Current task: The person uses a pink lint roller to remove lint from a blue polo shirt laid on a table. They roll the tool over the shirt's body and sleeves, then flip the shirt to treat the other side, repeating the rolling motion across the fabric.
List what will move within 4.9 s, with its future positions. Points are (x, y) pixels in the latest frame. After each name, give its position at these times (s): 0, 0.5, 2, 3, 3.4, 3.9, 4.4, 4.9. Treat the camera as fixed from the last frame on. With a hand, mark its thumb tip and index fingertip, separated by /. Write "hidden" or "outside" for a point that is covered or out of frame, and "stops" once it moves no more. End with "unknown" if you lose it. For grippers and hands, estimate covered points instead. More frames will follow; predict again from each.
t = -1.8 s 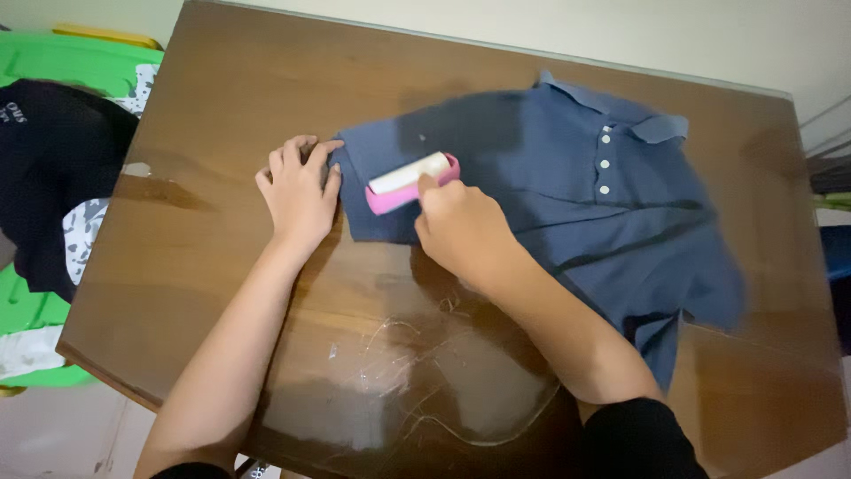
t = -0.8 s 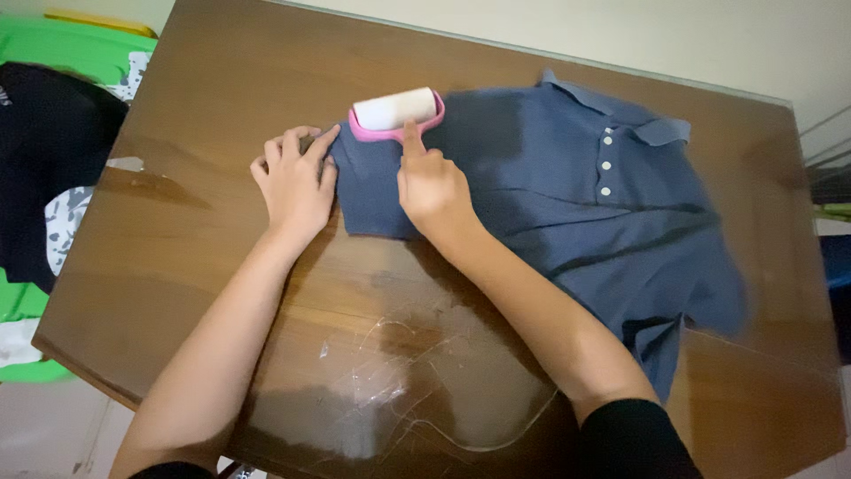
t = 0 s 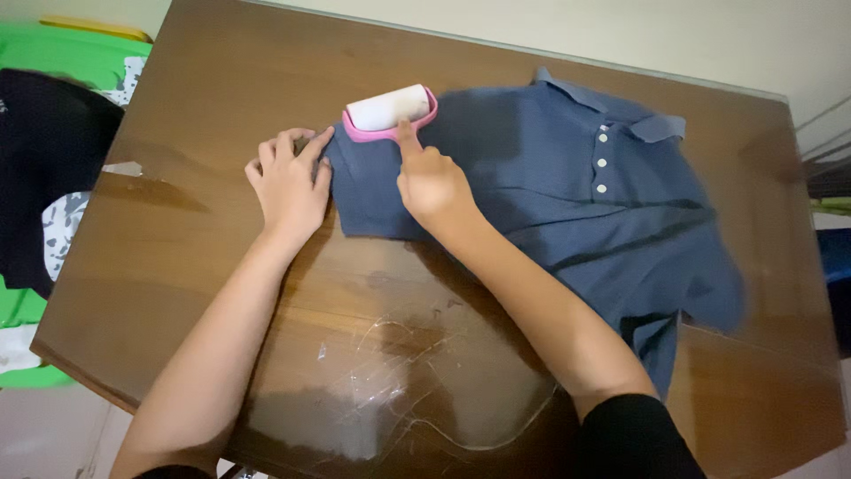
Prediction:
pink lint roller: (391, 114) (430, 181) (402, 146) (388, 120) (418, 189) (420, 199) (394, 153) (403, 155)
left hand: (326, 165)/(330, 134) (326, 164)/(333, 134) (325, 161)/(326, 132) (323, 163)/(331, 130) (343, 166)/(341, 123) stops
right hand: (404, 170)/(407, 118) (492, 174)/(446, 164) (413, 181)/(408, 157) (403, 174)/(392, 138) (443, 222)/(436, 205) (452, 226)/(434, 205) (411, 205)/(402, 166) (408, 210)/(408, 164)

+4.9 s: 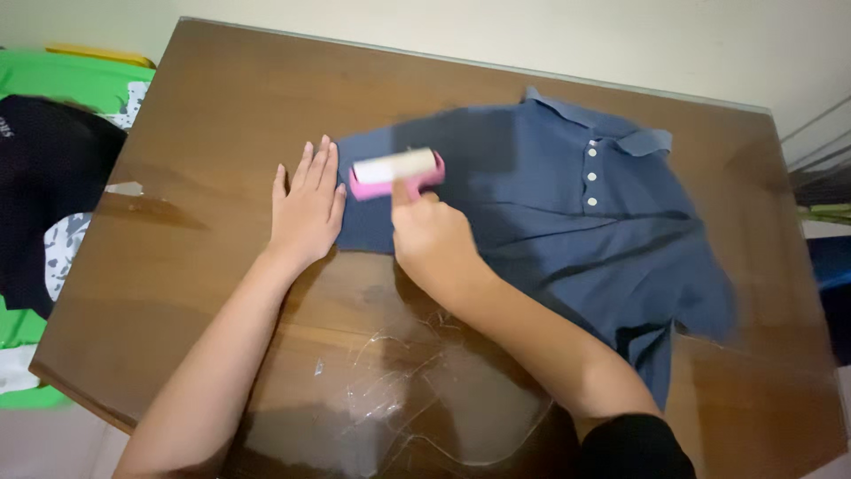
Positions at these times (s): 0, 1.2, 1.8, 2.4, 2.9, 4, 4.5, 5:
pink lint roller: (398, 173) (442, 177) (363, 133) (391, 170) (448, 180) (398, 196) (381, 158) (405, 210)
right hand: (403, 227)/(402, 182) (471, 224)/(459, 206) (415, 185)/(378, 141) (457, 173)/(403, 162) (511, 166)/(460, 166) (470, 196)/(413, 186) (414, 203)/(400, 166) (416, 255)/(412, 215)

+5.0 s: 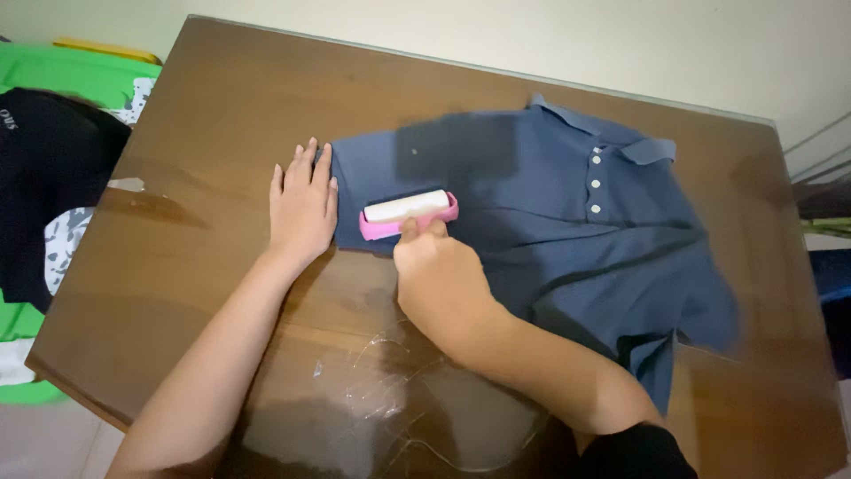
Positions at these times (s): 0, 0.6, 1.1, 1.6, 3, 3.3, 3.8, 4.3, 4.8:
pink lint roller: (408, 214) (407, 170) (424, 132) (434, 198) (439, 201) (389, 198) (469, 204) (397, 200) (579, 166)
blue polo shirt: (566, 230) (566, 230) (566, 230) (566, 230) (566, 230) (566, 230) (566, 230) (566, 230) (593, 270)
right hand: (418, 260)/(415, 220) (419, 222)/(417, 183) (427, 192)/(432, 149) (463, 237)/(454, 212) (504, 209)/(452, 191) (463, 204)/(405, 186) (522, 192)/(482, 186) (466, 207)/(412, 188) (627, 213)/(607, 163)

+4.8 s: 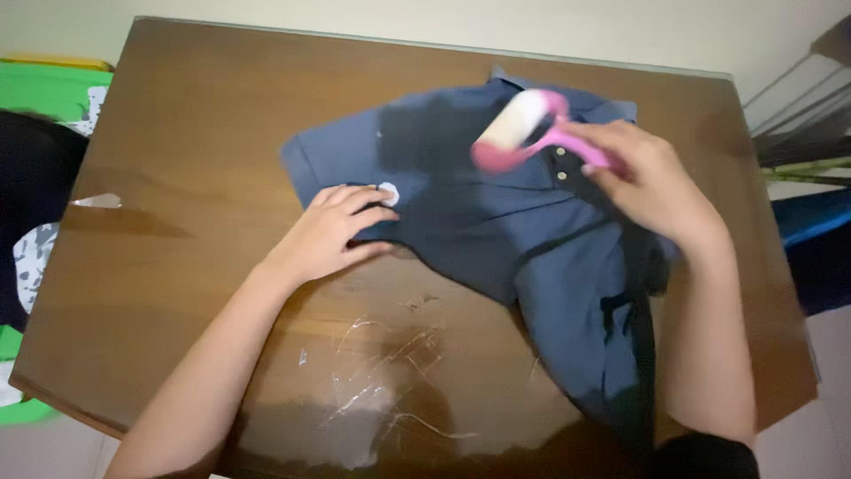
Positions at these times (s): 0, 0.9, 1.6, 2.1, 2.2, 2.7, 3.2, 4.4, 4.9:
pink lint roller: (529, 130) (696, 159) (708, 162) stops
blue polo shirt: (525, 220) (476, 213) (460, 206) (449, 200) (453, 203) (456, 178) (443, 205) (438, 258) (430, 257)
left hand: (387, 250)/(391, 220) (308, 183)/(288, 199) (306, 112)/(316, 101) (378, 232)/(369, 236) (385, 243)/(394, 230) (272, 163)/(313, 144) (320, 239)/(325, 216) (268, 139)/(249, 135) (290, 124)/(280, 114)
right hand: (586, 175)/(562, 126) (671, 199)/(698, 186) (703, 87)/(680, 91) (540, 213)/(532, 215) (536, 212)/(532, 215) (673, 155)/(664, 129) (580, 237)/(594, 220) (618, 137)/(593, 119) (587, 130)/(611, 117)

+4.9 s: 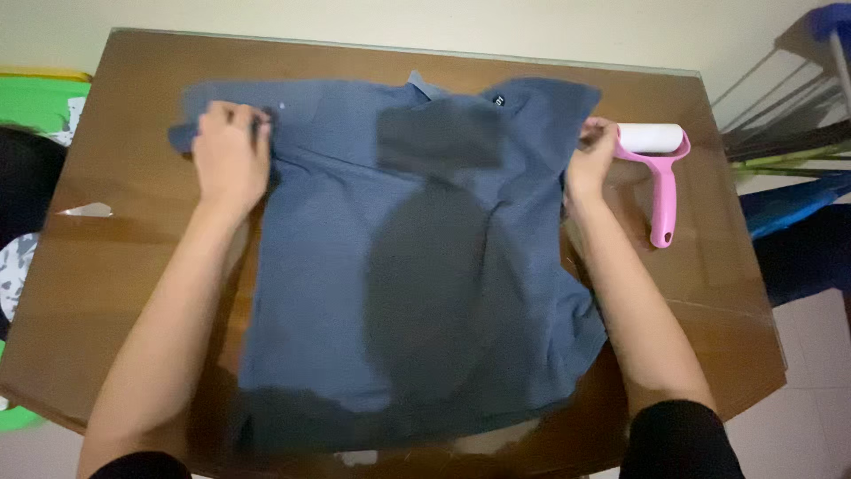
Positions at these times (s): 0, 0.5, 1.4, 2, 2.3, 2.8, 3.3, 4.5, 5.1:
pink lint roller: (656, 156) (656, 156) (656, 156) (656, 156) (656, 156) (656, 156) (656, 156) (656, 156) (571, 153)
blue polo shirt: (410, 255) (412, 247) (434, 236) (426, 232) (427, 199) (423, 211) (428, 241) (393, 226) (393, 226)
left hand: (265, 128)/(255, 118) (234, 45)/(233, 52) (337, 165)/(318, 121) (328, 199)/(309, 153) (326, 151)/(307, 108) (253, 280)/(219, 283) (244, 331)/(207, 311) (243, 284)/(218, 277) (264, 194)/(259, 157)
right hand: (559, 128)/(583, 115) (592, 92)/(612, 56) (633, 165)/(648, 149) (535, 223)/(535, 186) (538, 178)/(542, 143) (599, 269)/(620, 265) (615, 326)/(641, 293) (664, 201)/(707, 188) (612, 173)/(618, 185)

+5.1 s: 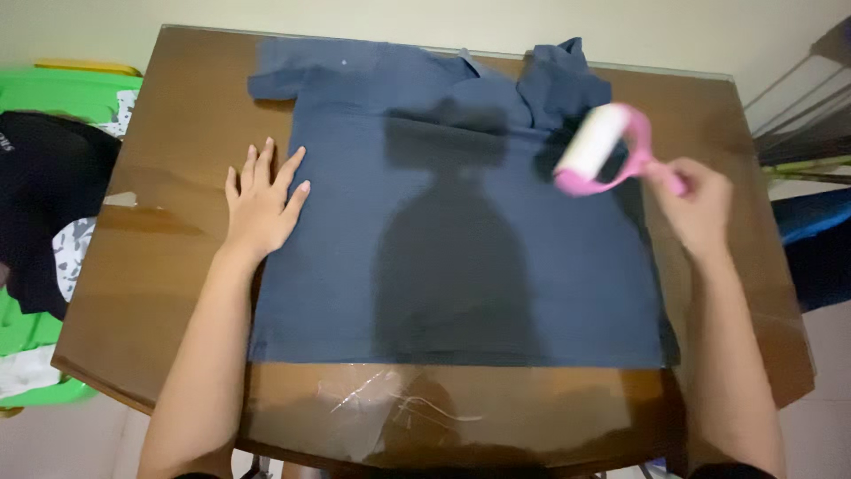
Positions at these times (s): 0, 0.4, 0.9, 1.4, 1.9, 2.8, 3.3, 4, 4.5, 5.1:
pink lint roller: (609, 150) (390, 187) (401, 187) (454, 189) (571, 193) (341, 244) (451, 238) (596, 172) (554, 159) (426, 243)
blue polo shirt: (455, 208) (455, 208) (455, 208) (455, 208) (455, 208) (455, 208) (455, 208) (461, 205) (450, 188) (449, 184)
left hand: (307, 184)/(302, 149) (295, 178)/(299, 149) (305, 182)/(300, 149) (313, 186)/(307, 151) (315, 191)/(304, 150) (289, 236)/(297, 181) (290, 236)/(297, 182) (338, 218)/(330, 176) (323, 202)/(321, 161) (278, 289)/(292, 184)
right hand: (646, 171)/(651, 184) (413, 182)/(437, 172) (416, 175)/(455, 186) (473, 179)/(510, 190) (586, 190)/(634, 195) (352, 237)/(402, 218) (467, 233)/(506, 240) (612, 212)/(626, 209) (581, 183)/(590, 162) (452, 242)/(488, 240)

